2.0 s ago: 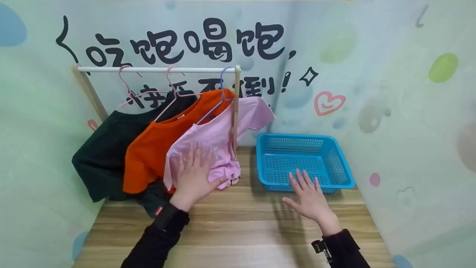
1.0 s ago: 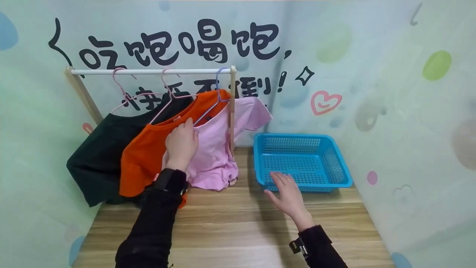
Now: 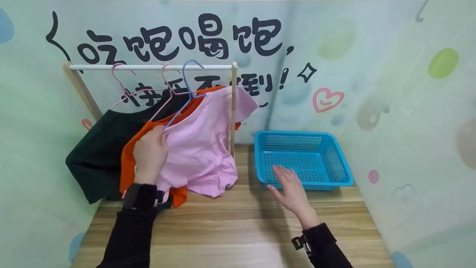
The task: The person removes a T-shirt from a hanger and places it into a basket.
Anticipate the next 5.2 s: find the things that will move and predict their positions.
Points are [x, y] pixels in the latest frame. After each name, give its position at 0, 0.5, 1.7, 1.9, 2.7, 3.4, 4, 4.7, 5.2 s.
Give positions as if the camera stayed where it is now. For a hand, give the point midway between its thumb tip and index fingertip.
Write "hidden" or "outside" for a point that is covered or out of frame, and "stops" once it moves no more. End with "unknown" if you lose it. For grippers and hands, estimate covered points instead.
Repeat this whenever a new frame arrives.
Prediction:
pink T-shirt: [199, 145] [193, 171] [195, 174] [207, 174] [240, 188] [245, 178] [242, 173] [244, 184] [245, 184]
blue clothes hanger: [190, 100] [193, 139] [191, 147] [208, 149] [256, 163] [278, 161] [284, 155] [269, 161] [265, 159]
left hand: [166, 126] [164, 157] [160, 167] [176, 164] [222, 168] [213, 156] [208, 153] [224, 161] [219, 164]
right hand: [269, 171] [269, 175] [268, 160] [268, 156] [256, 156] [277, 152] [288, 147] [271, 151] [276, 154]

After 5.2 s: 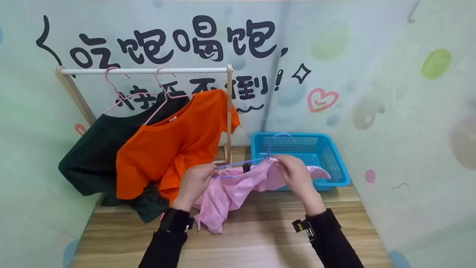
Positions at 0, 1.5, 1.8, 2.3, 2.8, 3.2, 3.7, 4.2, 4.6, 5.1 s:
pink T-shirt: [242, 186] [246, 195] [245, 196] [249, 195] [249, 195] [249, 195] [249, 195] [249, 195] [252, 192] [254, 192]
blue clothes hanger: [262, 160] [184, 159] [173, 151] [178, 124] [195, 108] [210, 113] [213, 111] stops
left hand: [216, 166] [140, 184] [130, 178] [138, 152] [156, 134] [170, 130] [173, 138] [175, 151] [188, 167] [203, 178]
right hand: [273, 155] [305, 174] [304, 174] [288, 172] [271, 179] [256, 185] [237, 198] [231, 206] [233, 204] [242, 199]

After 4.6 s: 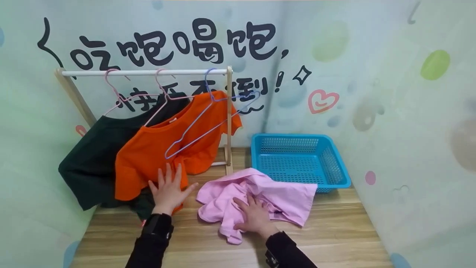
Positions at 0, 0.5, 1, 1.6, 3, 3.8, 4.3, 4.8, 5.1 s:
pink T-shirt: [251, 195] [254, 194] [252, 191] [282, 157] [298, 165] stops
orange T-shirt: [175, 146] [175, 146] [175, 146] [175, 146] [175, 146] [175, 146] [180, 147] [184, 144] [186, 151]
left hand: [187, 169] [202, 180] [214, 189] [189, 182] [145, 132] [142, 126] [147, 129] [145, 124] [146, 135]
right hand: [233, 207] [241, 202] [246, 186] [294, 137] [314, 158] [294, 178] [283, 183] [268, 185] [257, 188]

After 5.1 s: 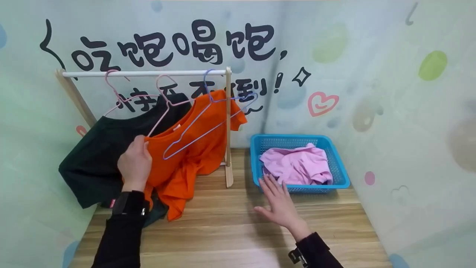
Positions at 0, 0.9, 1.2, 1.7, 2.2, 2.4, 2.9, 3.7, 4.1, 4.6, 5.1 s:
orange T-shirt: [184, 150] [185, 174] [185, 181] [183, 183] [183, 183] [183, 182] [180, 179] [191, 177] [204, 182] [207, 181] [211, 180]
pink clothes hanger: [169, 109] [183, 149] [186, 159] [192, 170] [193, 171] [190, 168] [181, 164] [204, 159] [225, 167] [236, 166] [248, 158]
right hand: [256, 188] [250, 194] [245, 191] [237, 183] [239, 177] [239, 176] [241, 172] [238, 154] [227, 158] [240, 158] [253, 149]

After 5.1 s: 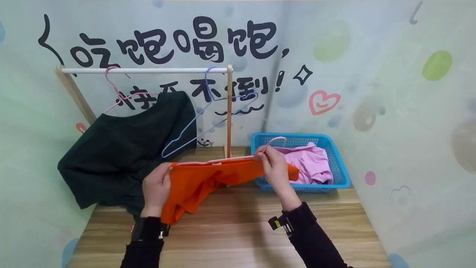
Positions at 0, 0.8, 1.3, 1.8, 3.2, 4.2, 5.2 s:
orange T-shirt: [212, 179] [215, 189] [218, 189] [226, 188] [241, 195] stops
pink clothes hanger: [249, 157] [237, 164] [235, 161] [226, 157] [197, 147] [142, 130] [155, 111]
left hand: [171, 161] [195, 166] [192, 169] [181, 169] [151, 174] [107, 170] [118, 143]
right hand: [255, 148] [241, 154] [250, 152] [278, 132] [273, 154] [248, 213] [255, 178]

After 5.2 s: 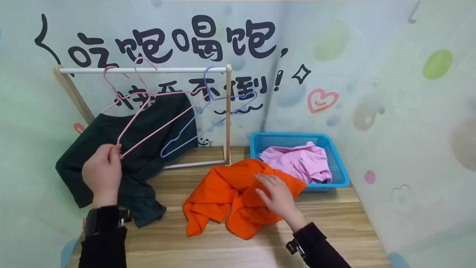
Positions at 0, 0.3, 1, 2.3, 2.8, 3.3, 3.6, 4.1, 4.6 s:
orange T-shirt: [241, 194] [241, 194] [241, 194] [240, 194] [245, 185] [279, 152] [295, 140] [293, 151] [286, 160]
pink clothes hanger: [154, 110] [167, 103] [189, 113] stops
left hand: [116, 142] [127, 129] [143, 139] [171, 181] [175, 186] [172, 186] [158, 175] [136, 163] [113, 141]
right hand: [254, 177] [251, 176] [229, 193] [249, 173] [265, 148] [310, 117] [331, 108] [325, 112] [309, 131]

